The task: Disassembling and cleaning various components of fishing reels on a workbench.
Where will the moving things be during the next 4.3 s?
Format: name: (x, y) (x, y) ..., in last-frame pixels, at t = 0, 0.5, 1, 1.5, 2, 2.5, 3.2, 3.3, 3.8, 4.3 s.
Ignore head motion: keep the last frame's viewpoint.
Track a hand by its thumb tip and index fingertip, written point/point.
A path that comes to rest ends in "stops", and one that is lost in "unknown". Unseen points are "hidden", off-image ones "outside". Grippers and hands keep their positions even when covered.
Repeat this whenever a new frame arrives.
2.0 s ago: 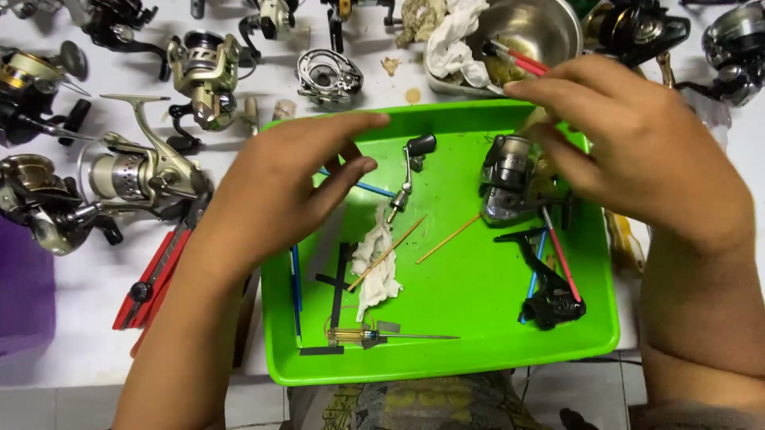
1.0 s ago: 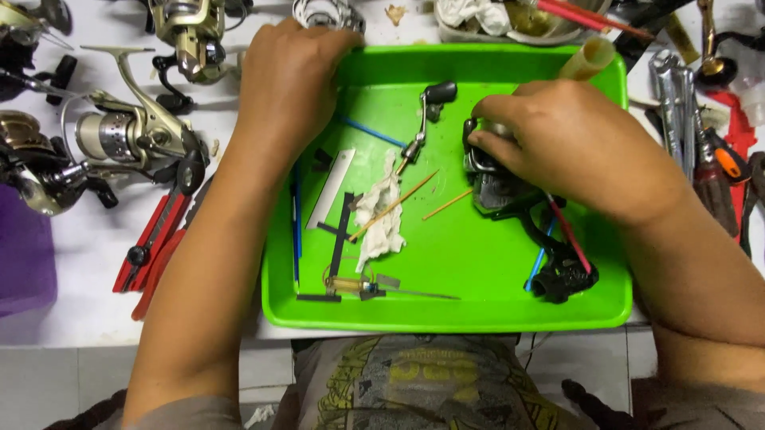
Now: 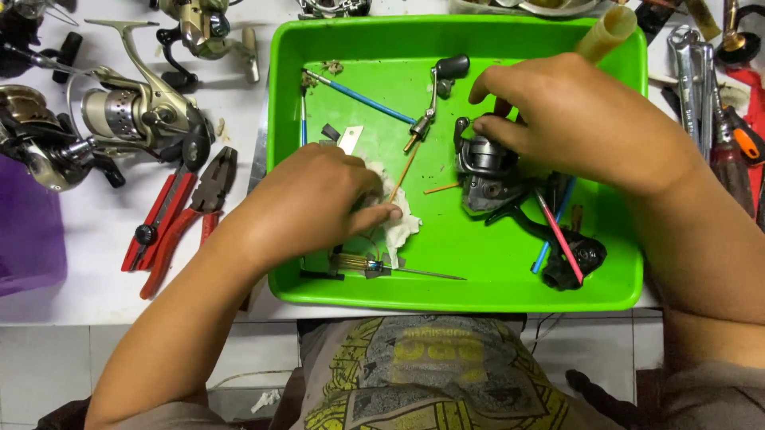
silver reel handle with black knob: (433, 98) (442, 81) (455, 77) (482, 51) (464, 8) (459, 7) outside outside (389, 61) (380, 74)
dark grey spinning reel: (490, 173) (476, 180) stops
small black screw cap: (445, 88) (445, 88) (445, 88) (445, 88) (445, 88) (445, 88) (445, 88) (445, 88) (453, 64) (512, 35)
thin wooden stick: (404, 173) (394, 194) stops
left hand: (392, 215)/(356, 210) (437, 109)/(403, 98) (436, 87)/(416, 96) (443, 40)/(438, 67) (429, 12)/outside (425, 3)/outside outside outside (390, 75)/(387, 64) (356, 86)/(355, 84)
right hand: (481, 130)/(478, 99) (534, 93)/(513, 75) (588, 20)/outside (498, 70)/(491, 33) (490, 60)/(488, 32) (479, 65)/(485, 34) (498, 50)/(499, 11) (499, 63)/(478, 33) (463, 76)/(477, 65) (512, 53)/(508, 39)

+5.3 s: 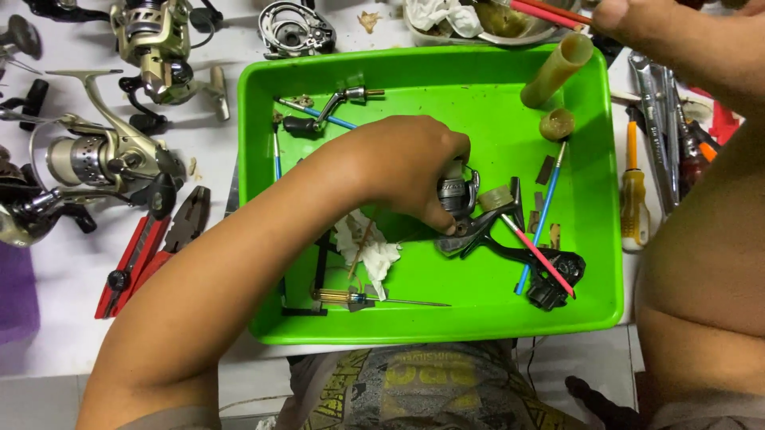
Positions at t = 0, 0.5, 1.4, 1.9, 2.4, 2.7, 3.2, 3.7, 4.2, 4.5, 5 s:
dark grey spinning reel: (458, 209) (442, 195) (311, 207) (331, 208) (312, 184) stops
pink-handled brush: (537, 253) (537, 253) (537, 253) (537, 253) (536, 236) (529, 227) (561, 170) (602, 165) (580, 158) (572, 157) (549, 150)
small translucent grease cup: (495, 198) (495, 198) (495, 198) (495, 198) (499, 171) (501, 157) (504, 136) (505, 115) (505, 109) (511, 113) (520, 110)
left hand: (446, 230)/(450, 164) (427, 220)/(444, 156) (302, 233)/(301, 171) (343, 218)/(362, 140) (499, 184)/(497, 184) (487, 182)/(489, 185) (495, 148)/(518, 121) (500, 129)/(506, 94) (508, 125)/(492, 86) (500, 127)/(519, 82) (502, 120)/(524, 77)

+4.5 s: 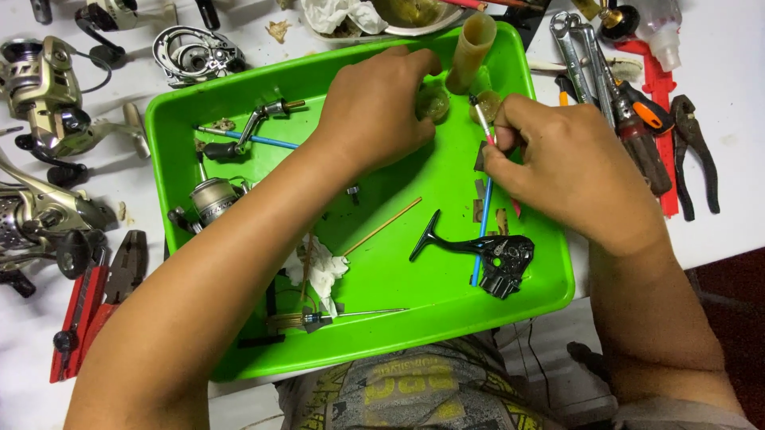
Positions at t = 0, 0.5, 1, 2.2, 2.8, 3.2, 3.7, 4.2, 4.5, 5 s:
silver reel handle with black knob: (251, 123) (251, 123) (251, 123) (251, 123) (269, 113) (251, 84) (314, 79) (317, 108) (327, 95) (334, 108)
pink-handled brush: (491, 143) (472, 138) (459, 134) (468, 179) stops
left hand: (424, 121)/(434, 72) (423, 113)/(437, 66) (403, 121)/(427, 66) (189, 83)/(171, 38) (237, 130)/(242, 110) (233, 108)/(238, 58) (299, 106)/(308, 48) (308, 116)/(302, 24) (303, 109)/(305, 20) (306, 111)/(317, 32)
right hand: (495, 150)/(509, 146) (483, 143)/(496, 150) (475, 149)/(485, 153) outside (369, 87)/(371, 66) (368, 97)/(346, 22) (341, 138)/(309, 31) (331, 116)/(308, 81) (332, 105)/(327, 58) (335, 119)/(356, 99)

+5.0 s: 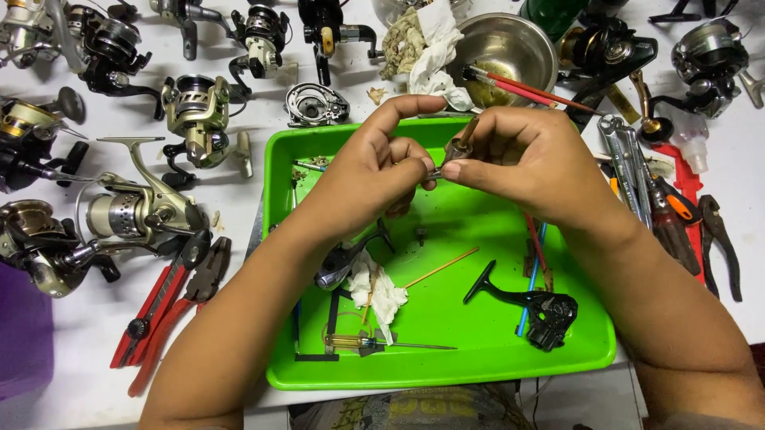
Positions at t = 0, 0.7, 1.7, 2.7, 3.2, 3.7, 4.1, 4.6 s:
silver reel handle with black knob: (442, 165) (435, 166) (378, 98) (355, 85) (359, 83) (371, 92) (385, 104) (382, 154)
large white tissue wad: (436, 60) (436, 60) (437, 62) hidden hidden outside stops
left hand: (424, 164)/(441, 110) (432, 168)/(450, 122) (383, 103)/(392, 88) (359, 88)/(372, 68) (360, 88)/(373, 77) (375, 99)/(384, 83) (389, 111)/(378, 99) (403, 160)/(401, 143)
right hand: (444, 174)/(463, 161) (469, 186)/(461, 143) (456, 76)/(421, 16) unknown

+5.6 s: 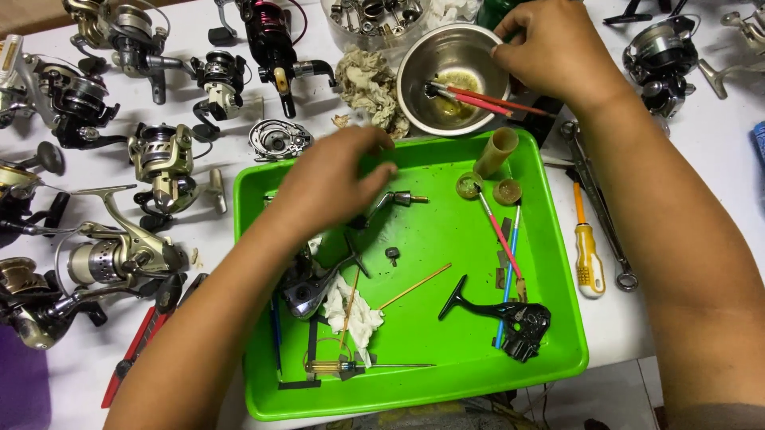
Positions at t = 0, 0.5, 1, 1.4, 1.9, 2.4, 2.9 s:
stainless steel bowl: (455, 81) (442, 37) (340, 11) (304, 9) (259, 12) (258, 10) (272, 9)
thin red-orange paintbrush: (493, 102) (497, 64) (368, 7) hidden hidden hidden hidden
thick pink brush with black bristles: (470, 100) (465, 63) (366, 14) hidden hidden hidden hidden
stained grey-beige tissue wad: (366, 81) (366, 81) (366, 81) (366, 75) (356, 73) (458, 56) (449, 92)
left hand: (392, 171)/(393, 152) (360, 42)/(353, 18) (304, 24)/(311, 13) (277, 8)/outside (248, 15)/(234, 0) (249, 9)/outside (273, 1)/outside
right hand: (500, 56)/(492, 50) (514, 1)/(536, 11) outside (384, 80)/(390, 57) (375, 62)/(368, 65) (484, 54)/(462, 43) (431, 71)/(450, 46)

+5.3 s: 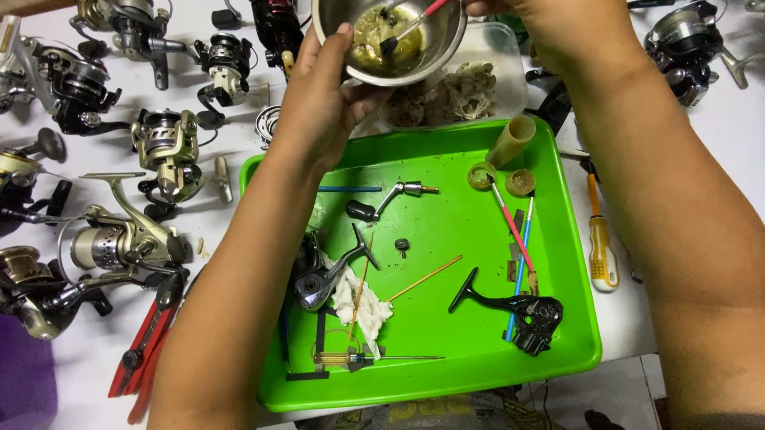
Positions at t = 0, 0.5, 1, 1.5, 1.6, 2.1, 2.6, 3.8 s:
stainless steel bowl: (388, 26) (393, 103) (441, 233) stops
thin red-orange paintbrush: hidden (430, 50) (517, 133) (504, 152) (502, 149) (489, 158) (443, 190) (443, 190)
thick pink brush with black bristles: hidden (439, 69) (474, 190) (475, 192) (473, 189) (507, 175) (547, 145) (485, 27)
brown soiled tissue scrap: (406, 105) (406, 105) (406, 105) (406, 105) (406, 105) (406, 105) (415, 89) (442, 30)
left hand: (348, 33)/(351, 21) (348, 116)/(356, 83) (405, 211)/(419, 204) (402, 193)/(396, 161) (397, 174)/(392, 141) (365, 92)/(383, 73) (376, 70)/(386, 65) (438, 55)/(435, 8)

